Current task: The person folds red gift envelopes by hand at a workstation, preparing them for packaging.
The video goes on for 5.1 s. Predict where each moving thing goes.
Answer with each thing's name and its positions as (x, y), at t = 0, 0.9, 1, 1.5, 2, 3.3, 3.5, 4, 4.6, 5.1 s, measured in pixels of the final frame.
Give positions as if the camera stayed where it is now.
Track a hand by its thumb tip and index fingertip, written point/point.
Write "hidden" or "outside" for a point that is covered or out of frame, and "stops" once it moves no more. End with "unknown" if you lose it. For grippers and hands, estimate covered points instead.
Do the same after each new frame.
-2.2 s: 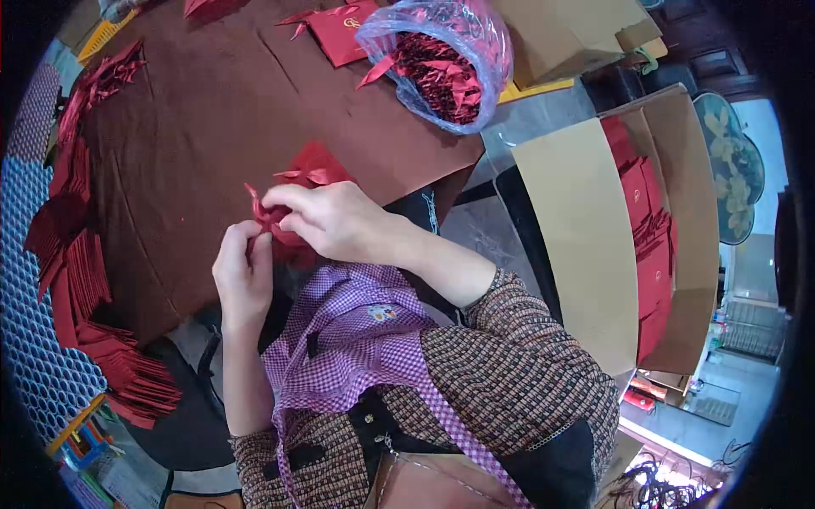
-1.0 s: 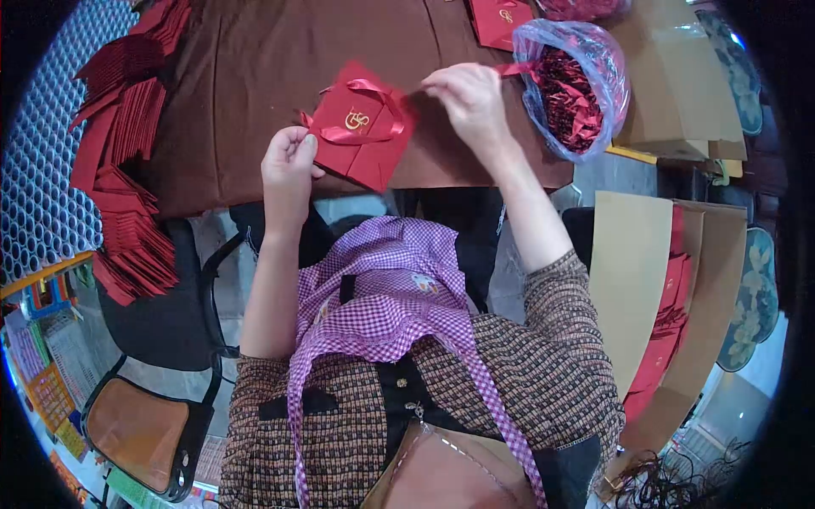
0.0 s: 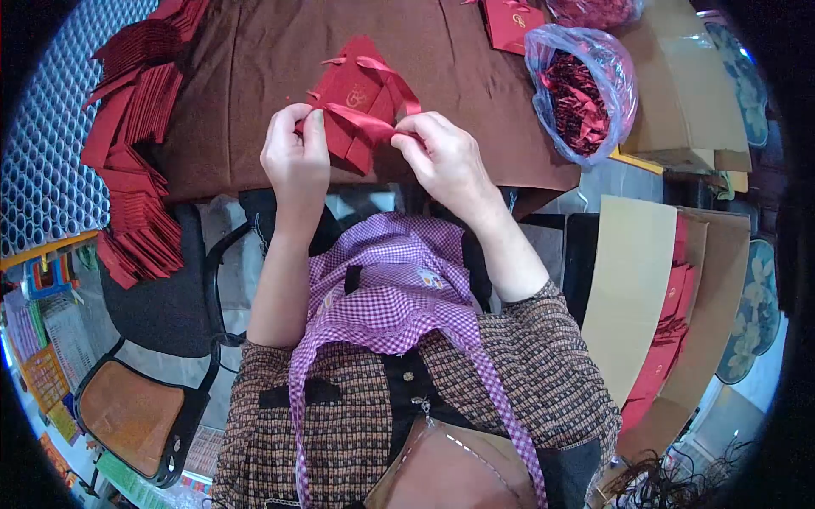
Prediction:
red paper gift bag with gold logo: (358, 104) (387, 99) (392, 102) (401, 108) (400, 116) (408, 147) (395, 160) (386, 161) (389, 161) (402, 146)
red satin ribbon handle: hidden hidden hidden (420, 174) (421, 176) (479, 132) (475, 149) (415, 132) (404, 123) (434, 134)
left hand: (316, 116)/(310, 112) (348, 126)/(347, 113) (349, 127)/(348, 114) (379, 142)/(377, 130) (371, 138)/(383, 126) (380, 110)/(368, 118) (373, 112)/(378, 119) (370, 126)/(372, 114) (385, 126)/(383, 118) (399, 131)/(402, 113)
right hand: (399, 142)/(404, 129) (382, 135)/(384, 129) (385, 138)/(386, 131) (408, 124)/(404, 118) (411, 137)/(405, 133) (481, 114)/(469, 93) (476, 122)/(478, 110) (426, 131)/(422, 121) (416, 127)/(417, 118) (419, 127)/(420, 122)

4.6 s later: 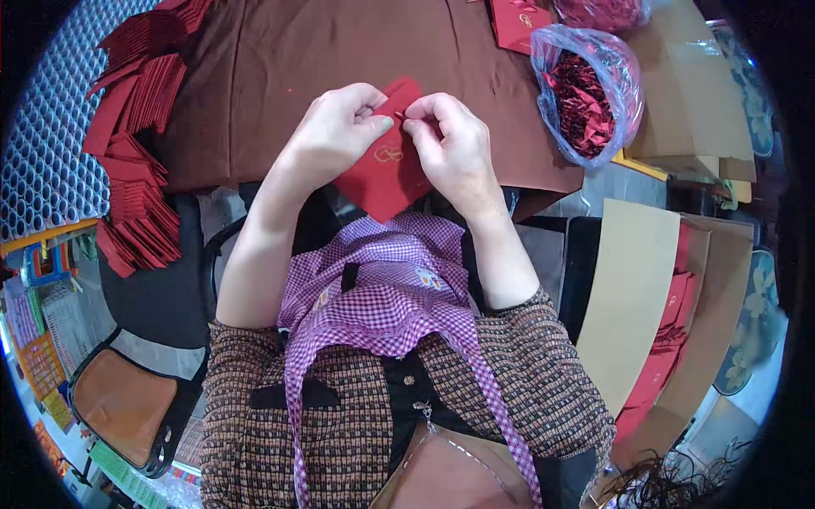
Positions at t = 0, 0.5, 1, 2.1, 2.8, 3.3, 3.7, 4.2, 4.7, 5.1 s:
red paper gift bag with gold logo: (387, 155) (400, 140) (396, 154) (404, 139) (409, 135) (413, 124) (407, 133) (406, 152) (409, 155) (414, 155)
red satin ribbon handle: (402, 116) (433, 128) (408, 120) (428, 169) (419, 173) (426, 164) (426, 169) (449, 151) (451, 150) (445, 146)
left hand: (384, 120)/(383, 111) (398, 124)/(401, 107) (387, 119)/(390, 109) (394, 123)/(389, 116) (405, 123)/(404, 113) (402, 130)/(408, 119) (397, 126)/(402, 118) (404, 131)/(405, 120) (407, 131)/(403, 128) (404, 130)/(397, 131)
right hand: (415, 121)/(417, 112) (419, 122)/(420, 116) (412, 121)/(412, 118) (416, 116)/(414, 114) (417, 116)/(423, 110) (423, 127)/(423, 108) (419, 137)/(425, 116) (424, 136)/(440, 108) (428, 137)/(441, 124) (433, 138)/(416, 120)

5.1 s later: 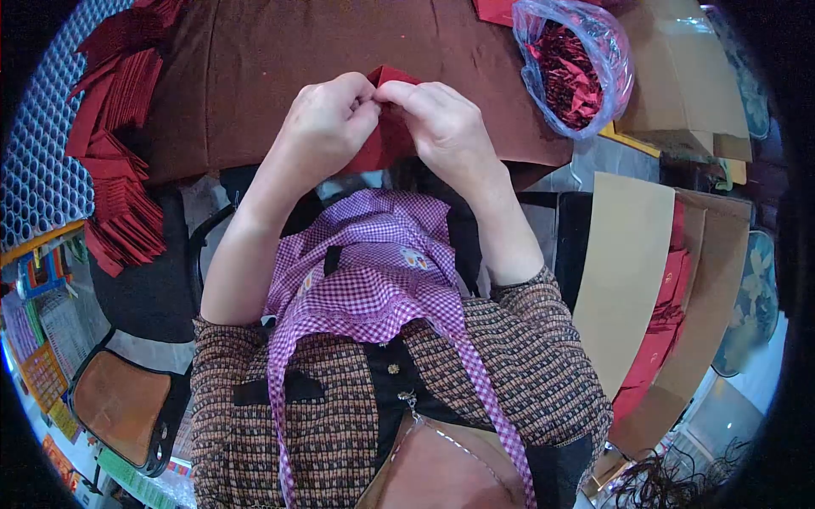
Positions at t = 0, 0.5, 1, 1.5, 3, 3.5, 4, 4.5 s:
red paper gift bag with gold logo: (386, 127) (369, 120) (364, 109) (363, 99) (323, 105) (327, 97) (336, 107) (336, 94)
red satin ribbon handle: (418, 116) (410, 112) (400, 74) (385, 60) (338, 62) (357, 62) (372, 45) (375, 48)
left hand: (373, 102)/(367, 103) (352, 79)/(351, 69) (330, 115)/(327, 84) (323, 109)/(320, 85) (289, 114)/(283, 96) (299, 112)/(294, 92) (308, 113)/(308, 95) (306, 102)/(310, 93)
right hand: (405, 109)/(386, 91) (411, 82)/(406, 73) (389, 48)/(385, 42) (382, 28)/(370, 28) (363, 86)/(352, 79) (313, 99)/(312, 87) (329, 77)/(326, 69) (345, 88)/(338, 80)

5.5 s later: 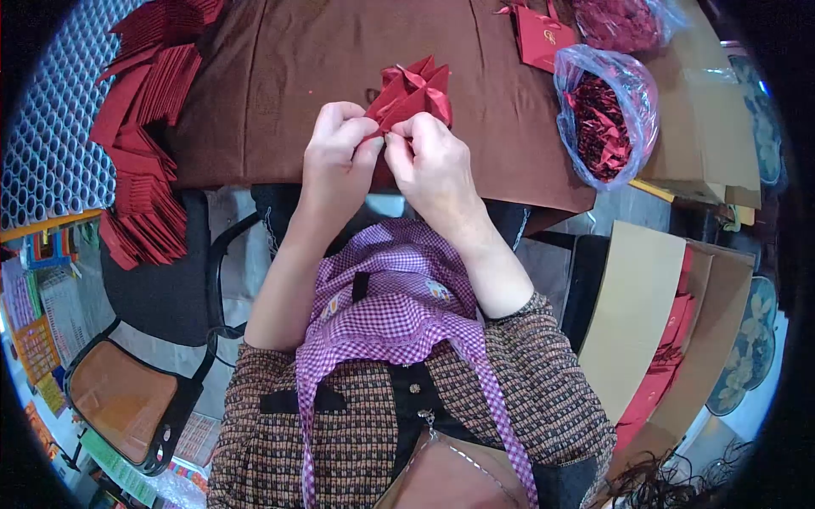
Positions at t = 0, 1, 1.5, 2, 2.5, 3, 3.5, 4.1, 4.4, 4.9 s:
red paper gift bag with gold logo: (407, 99) (416, 104) (432, 114) (439, 123) (440, 112) (423, 144) (412, 144) (417, 182) (396, 199) (404, 188)
red satin ribbon handle: (438, 102) (445, 104) (463, 116) (474, 133) (479, 126) (440, 158) (420, 171) (414, 189) (455, 124) (398, 157)
left hand: (372, 137)/(374, 126) (379, 147)/(383, 132) (389, 151)/(396, 139) (397, 158)/(396, 149) (406, 150)/(402, 146) (392, 118)/(402, 77) (370, 141)/(382, 126) (373, 158)/(390, 138) (359, 170)/(378, 155) (357, 182)/(367, 154)
right hand: (392, 135)/(401, 132) (392, 147)/(394, 142) (419, 155)/(424, 143) (420, 168)/(433, 167) (435, 159)/(441, 151) (436, 149)/(441, 143) (504, 116)/(508, 85) (479, 128)/(462, 130) (468, 111)/(462, 113) (494, 170)/(492, 139)

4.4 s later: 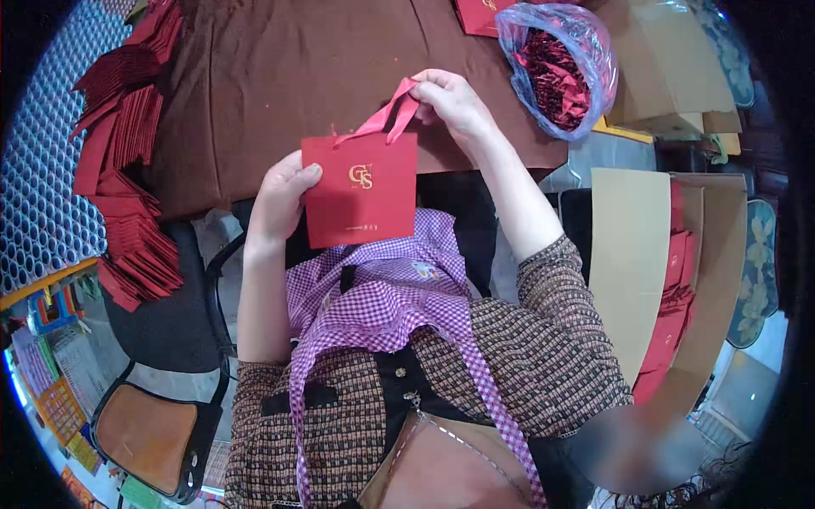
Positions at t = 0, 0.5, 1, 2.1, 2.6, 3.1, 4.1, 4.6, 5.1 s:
red paper gift bag with gold logo: (360, 188) (368, 176) (398, 188) (484, 7) (484, 8) outside stops
red satin ribbon handle: (399, 104) (352, 147) (364, 206) outside stops
left hand: (317, 167)/(334, 149) (319, 180)/(324, 151) (377, 199)/(349, 137) (469, 24)/(463, 5) (463, 44)/(461, 29) (366, 232)/(366, 224) (321, 213)/(317, 202) (185, 258)/(199, 249) (104, 305)/(112, 312)
right hand: (411, 89)/(407, 93) (448, 139)/(442, 111) (440, 193)/(437, 179) (512, 18)/(515, 20) (517, 11)/(518, 9) (409, 216)/(396, 222) (363, 186)/(360, 186) (360, 218)/(359, 214) (191, 243)/(179, 217)

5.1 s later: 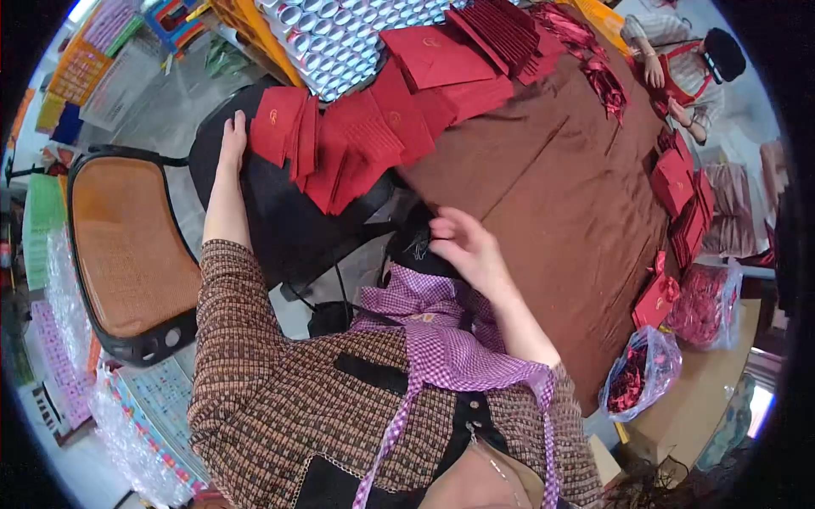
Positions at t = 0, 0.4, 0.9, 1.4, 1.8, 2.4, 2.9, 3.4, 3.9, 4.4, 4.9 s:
stack of flat red paper bags: (350, 140) (350, 147) (353, 146) (371, 131) (386, 130) (372, 149) (505, 194) (499, 152) (518, 162) (517, 153) (532, 161)
red paper gift bag with gold logo: (273, 123) (287, 135) (306, 155) (331, 139) (342, 132) (435, 156) (519, 187) (517, 147) (537, 148) (538, 144) (637, 239)
left hand: (241, 111)/(231, 118) (269, 113)/(257, 113) (288, 128)/(286, 128) (313, 123)/(325, 122) (321, 125)/(335, 121) (328, 137)/(345, 131) (502, 140)/(484, 111) unknown
right hand: (434, 248)/(440, 214) (354, 190)/(383, 164) (344, 189)/(358, 160) (362, 175)/(376, 151) (400, 177)/(432, 156) (367, 198)/(391, 157) (538, 205)/(531, 194) (550, 157)/(542, 161) (535, 183)/(564, 173) (511, 197)/(534, 169) (638, 284)/(635, 269)

